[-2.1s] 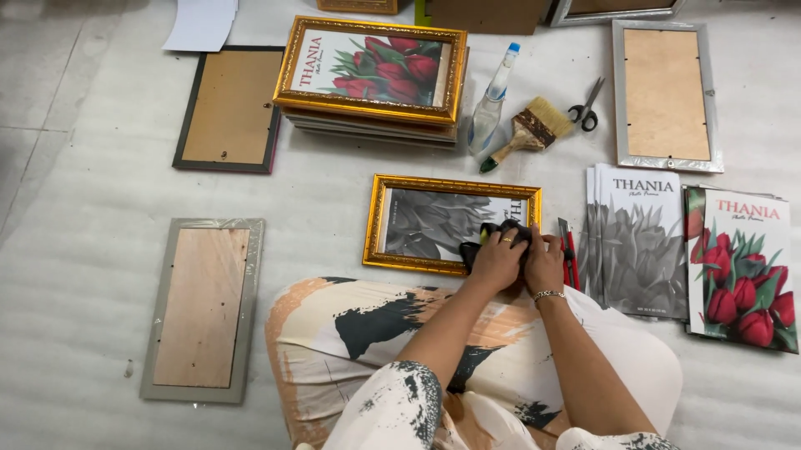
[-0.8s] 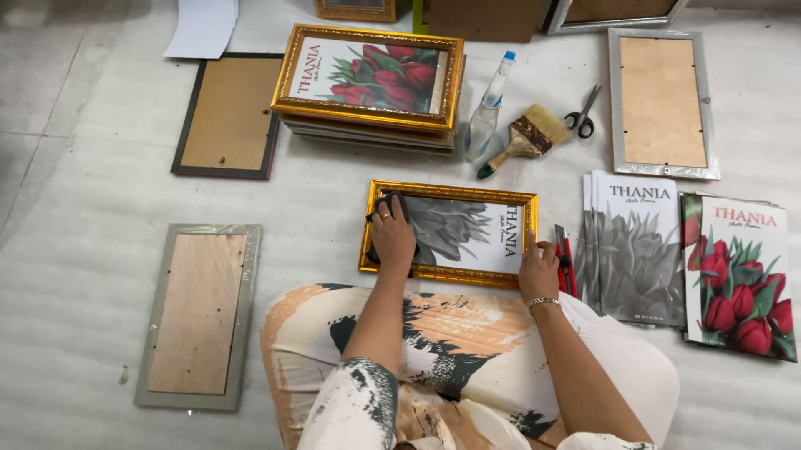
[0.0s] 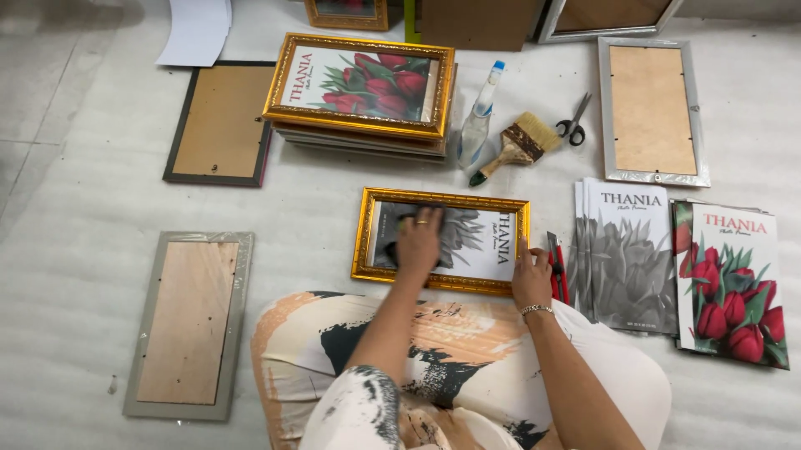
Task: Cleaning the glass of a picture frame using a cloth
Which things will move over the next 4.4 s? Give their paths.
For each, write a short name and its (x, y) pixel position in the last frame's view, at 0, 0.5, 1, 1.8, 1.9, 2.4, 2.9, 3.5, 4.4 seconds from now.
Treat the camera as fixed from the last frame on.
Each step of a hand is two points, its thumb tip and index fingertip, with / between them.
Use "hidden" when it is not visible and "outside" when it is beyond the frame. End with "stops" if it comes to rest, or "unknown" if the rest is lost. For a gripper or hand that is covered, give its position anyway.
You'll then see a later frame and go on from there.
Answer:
black cleaning cloth: (407, 238) (460, 245) (369, 248) (367, 261) (367, 262) (465, 263) (390, 264) (400, 261) (405, 252)
left hand: (429, 234)/(438, 210) (490, 225)/(481, 230) (381, 249)/(388, 230) (379, 253)/(388, 247) (385, 252)/(392, 247) (482, 265)/(491, 263) (407, 264)/(418, 261) (415, 265)/(427, 264) (420, 261)/(435, 255)

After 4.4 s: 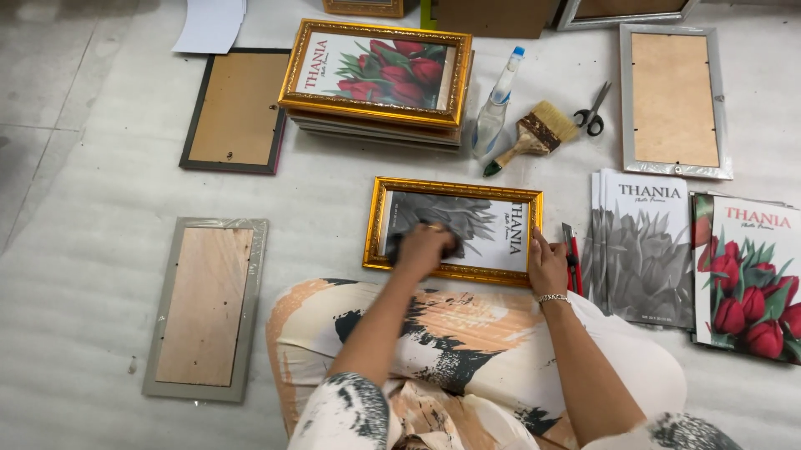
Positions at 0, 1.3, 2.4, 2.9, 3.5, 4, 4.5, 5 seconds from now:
black cleaning cloth: (417, 243) (470, 236) (477, 226) (412, 220) (394, 211) (401, 216) (448, 220) (403, 219)
left hand: (431, 252)/(446, 245) (493, 245)/(496, 229) (493, 239)/(506, 224) (432, 229)/(425, 204) (401, 224)/(409, 204) (421, 218)/(417, 196) (463, 226)/(472, 213) (418, 214)/(411, 195)

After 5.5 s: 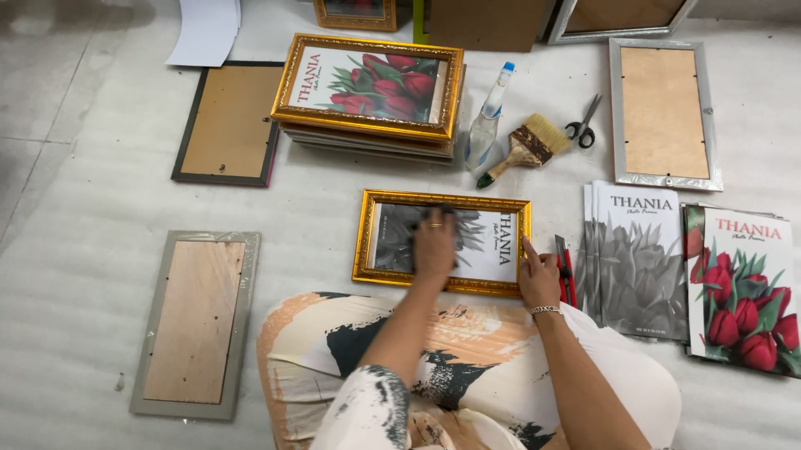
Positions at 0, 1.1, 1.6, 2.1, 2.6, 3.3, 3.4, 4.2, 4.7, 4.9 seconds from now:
black cleaning cloth: (428, 231) (383, 244) (480, 256) (368, 260) (480, 261) (404, 263) (450, 259) (385, 258) (471, 258) (422, 250)
left hand: (447, 231)/(450, 215) (404, 251)/(412, 237) (503, 264)/(510, 248) (386, 258)/(396, 248) (500, 269)/(506, 260) (426, 267)/(437, 263) (469, 270)/(482, 267) (405, 264)/(419, 258) (487, 267)/(503, 265) (435, 267)/(447, 254)

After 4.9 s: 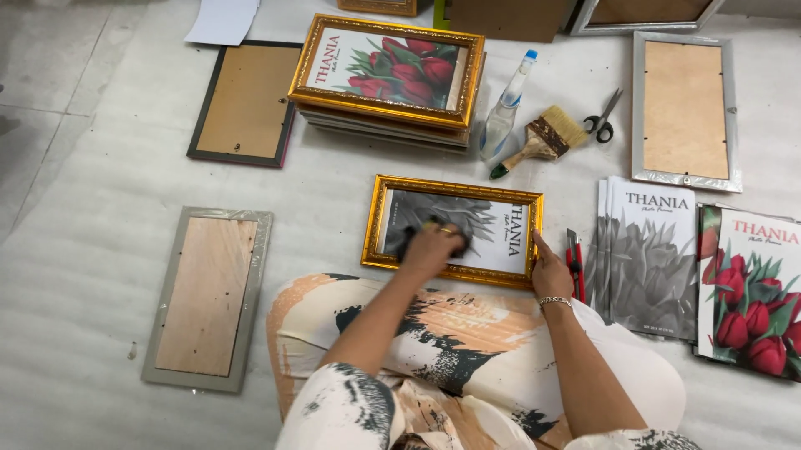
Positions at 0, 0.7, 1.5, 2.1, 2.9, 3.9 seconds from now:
black cleaning cloth: (432, 240) (491, 244) (404, 229) (452, 230) (465, 230) (457, 240)
left hand: (444, 257)/(456, 245) (508, 256)/(522, 241) (422, 229)/(424, 209) (476, 221)/(465, 202) (477, 238)/(492, 228) (471, 247)/(485, 243)

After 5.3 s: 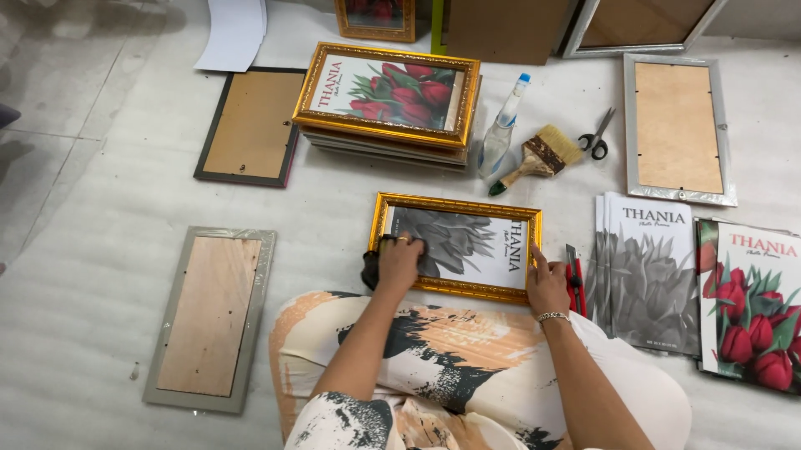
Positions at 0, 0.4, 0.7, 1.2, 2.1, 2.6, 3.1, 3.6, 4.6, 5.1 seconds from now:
black cleaning cloth: (387, 261) (483, 268) (390, 262) (451, 266) (408, 261) (453, 261) (427, 261) (423, 246) (394, 239) (480, 247)
left hand: (410, 263)/(416, 255) (501, 277)/(511, 272) (411, 266)/(422, 262) (470, 273)/(483, 270) (430, 265)/(442, 266) (471, 268)/(484, 266) (455, 255)/(458, 251) (446, 250)/(452, 239) (407, 229)/(401, 210) (499, 241)/(496, 222)

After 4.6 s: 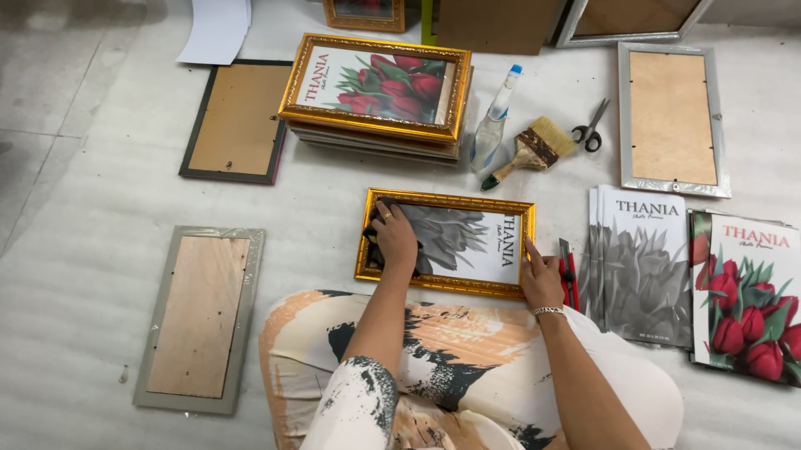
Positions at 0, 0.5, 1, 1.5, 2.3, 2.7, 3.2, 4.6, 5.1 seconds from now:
black cleaning cloth: (386, 236) (473, 243) (453, 234) (415, 246) (373, 256) (484, 266) (356, 257) (382, 254) (457, 252)
left hand: (398, 226)/(392, 207) (492, 236)/(489, 218) (468, 244)/(483, 232) (432, 246)/(431, 226) (391, 258)/(396, 242) (501, 272)/(513, 260) (376, 257)/(387, 255) (403, 257)/(412, 251) (468, 264)/(484, 252)

